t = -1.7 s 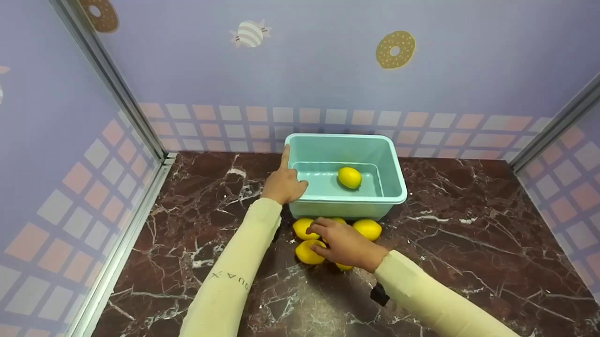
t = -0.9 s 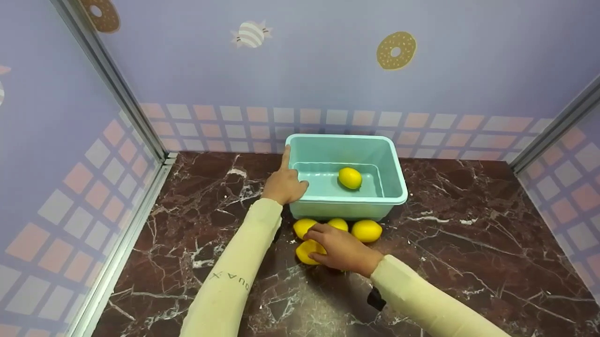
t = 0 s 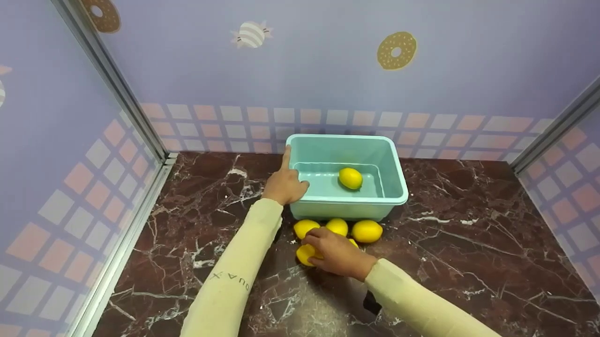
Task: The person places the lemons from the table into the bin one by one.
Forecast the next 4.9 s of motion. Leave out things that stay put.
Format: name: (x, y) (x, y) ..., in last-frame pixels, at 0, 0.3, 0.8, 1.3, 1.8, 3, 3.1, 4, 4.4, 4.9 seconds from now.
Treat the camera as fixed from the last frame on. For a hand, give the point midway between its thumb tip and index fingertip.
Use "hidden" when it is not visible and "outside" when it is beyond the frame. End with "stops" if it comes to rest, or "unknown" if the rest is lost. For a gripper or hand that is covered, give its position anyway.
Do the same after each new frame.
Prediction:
right hand: (303, 248) (304, 249) (303, 256) (302, 261) (302, 261) (302, 261) (302, 261) (303, 261) (305, 259) (309, 256)

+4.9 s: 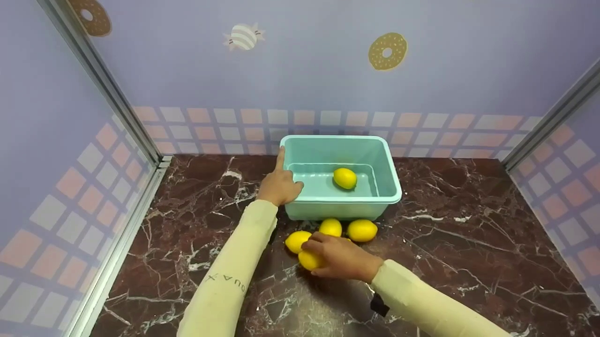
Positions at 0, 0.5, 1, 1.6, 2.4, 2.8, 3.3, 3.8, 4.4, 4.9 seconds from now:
yellow lemon: (310, 259) (314, 255) (317, 251) (320, 246) (323, 240) (324, 238) (325, 236) (326, 232) (327, 224) (328, 218)
right hand: (304, 256) (307, 252) (309, 248) (312, 243) (314, 237) (315, 235) (315, 234) (317, 229) (318, 222) (319, 215)

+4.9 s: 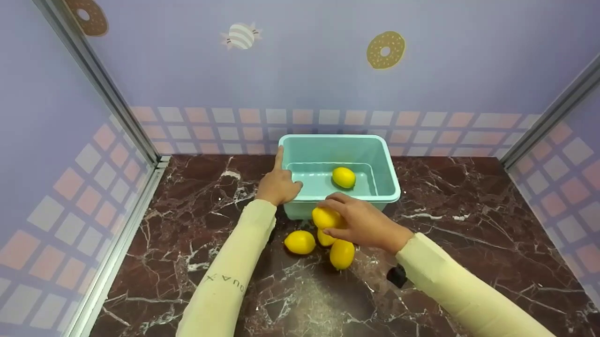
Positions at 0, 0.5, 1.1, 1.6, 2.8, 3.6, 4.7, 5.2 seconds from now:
yellow lemon: (327, 217) (328, 213) (330, 206) (333, 199) (342, 183) (345, 179) stops
right hand: (318, 214) (318, 210) (320, 202) (322, 194) (332, 178) (336, 176) (338, 171) (337, 170)

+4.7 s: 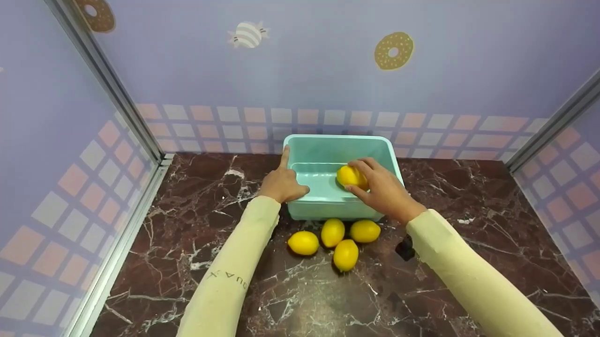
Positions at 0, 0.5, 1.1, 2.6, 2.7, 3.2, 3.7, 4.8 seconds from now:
yellow lemon: (351, 177) (351, 176) (350, 175) (343, 175) (343, 175) (342, 175) (340, 188) (343, 195)

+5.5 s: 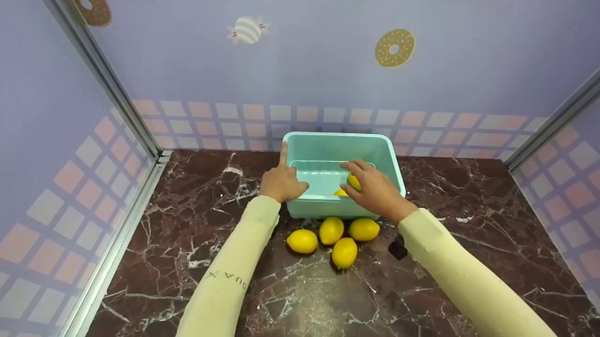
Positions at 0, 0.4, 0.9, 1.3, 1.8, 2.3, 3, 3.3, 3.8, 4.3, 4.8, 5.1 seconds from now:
right hand: (336, 172) (335, 176) (330, 182) (329, 184) (328, 187) (327, 191) (325, 199) (325, 202) (322, 206) (320, 207) (319, 210) (319, 212)

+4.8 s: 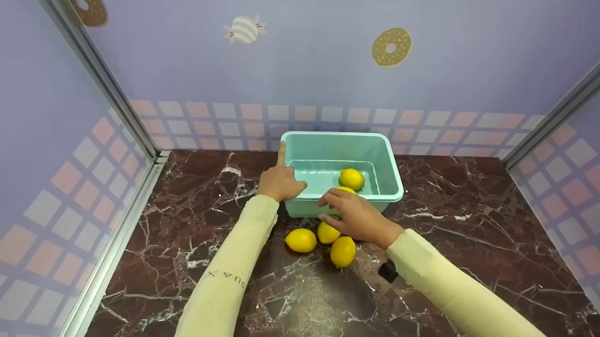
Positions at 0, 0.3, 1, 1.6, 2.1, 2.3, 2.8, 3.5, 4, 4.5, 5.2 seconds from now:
right hand: (317, 209) (317, 211) (313, 214) (309, 218) (306, 221) (305, 223) (303, 225) (300, 229) (297, 231) (295, 233) (293, 235)

